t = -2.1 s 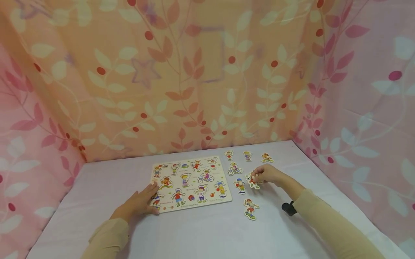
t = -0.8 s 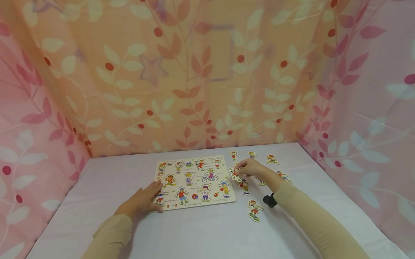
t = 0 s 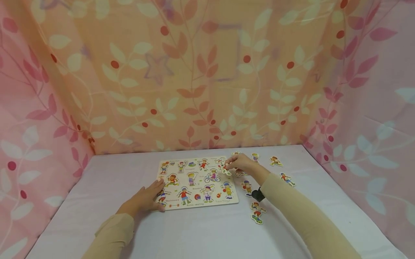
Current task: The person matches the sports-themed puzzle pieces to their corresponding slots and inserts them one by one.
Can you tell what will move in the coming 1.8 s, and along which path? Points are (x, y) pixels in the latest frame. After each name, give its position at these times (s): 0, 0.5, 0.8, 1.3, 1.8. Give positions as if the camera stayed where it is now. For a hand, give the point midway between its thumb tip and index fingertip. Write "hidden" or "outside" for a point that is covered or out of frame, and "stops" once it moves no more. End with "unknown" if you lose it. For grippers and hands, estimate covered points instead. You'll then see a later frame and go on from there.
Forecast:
soccer player puzzle piece: (224, 168) (215, 166) (212, 166) (208, 166) (203, 166)
right hand: (225, 167) (214, 163) (210, 162) (208, 163) (203, 164)

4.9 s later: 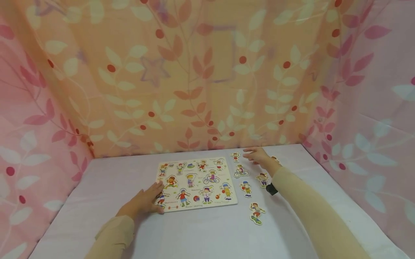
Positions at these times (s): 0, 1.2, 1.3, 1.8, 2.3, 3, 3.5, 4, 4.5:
small red-and-white athlete puzzle piece: (235, 157) (236, 156) (236, 156) (236, 157) (234, 158) (226, 161) (221, 164) stops
right hand: (243, 153) (233, 158) (233, 158) (235, 158) (234, 159) (224, 161) (219, 164) (218, 166) (221, 163)

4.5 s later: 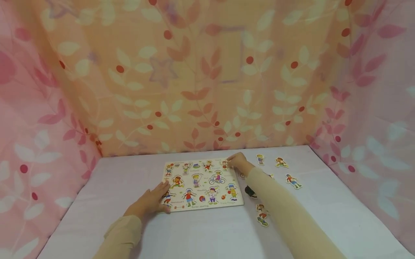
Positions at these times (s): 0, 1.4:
right hand: (227, 163) (278, 155)

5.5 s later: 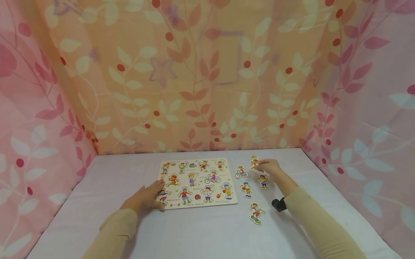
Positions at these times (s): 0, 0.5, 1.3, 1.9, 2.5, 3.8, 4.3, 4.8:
orange runner puzzle piece: (255, 164) (246, 164) (230, 165) (216, 168) (203, 170) (175, 179) stops
right hand: (256, 167) (246, 167) (229, 167) (215, 170) (202, 172) (176, 181) (172, 182) (173, 181)

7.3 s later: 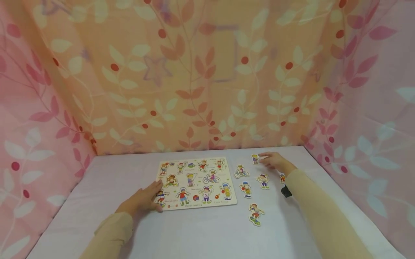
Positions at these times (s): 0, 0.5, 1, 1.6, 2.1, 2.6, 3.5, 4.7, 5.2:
purple-clad blond athlete puzzle piece: (255, 159) (256, 159) (255, 160) (257, 159) (250, 157) (241, 159) (214, 167) (198, 173) (192, 175)
right hand: (259, 158) (256, 160) (256, 160) (256, 159) (250, 157) (240, 160) (212, 168) (196, 174) (190, 176)

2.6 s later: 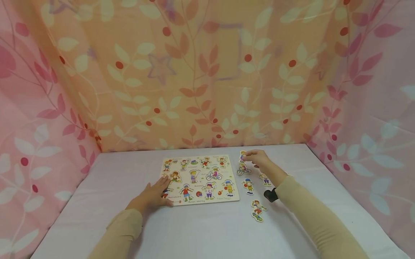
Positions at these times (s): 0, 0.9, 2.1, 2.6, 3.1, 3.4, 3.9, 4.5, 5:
purple-clad blond athlete puzzle piece: (243, 157) (217, 164) (201, 170) (195, 172) (194, 176) stops
right hand: (242, 158) (215, 165) (199, 171) (193, 173) (192, 178) (192, 178) (203, 169) (227, 161) (242, 161)

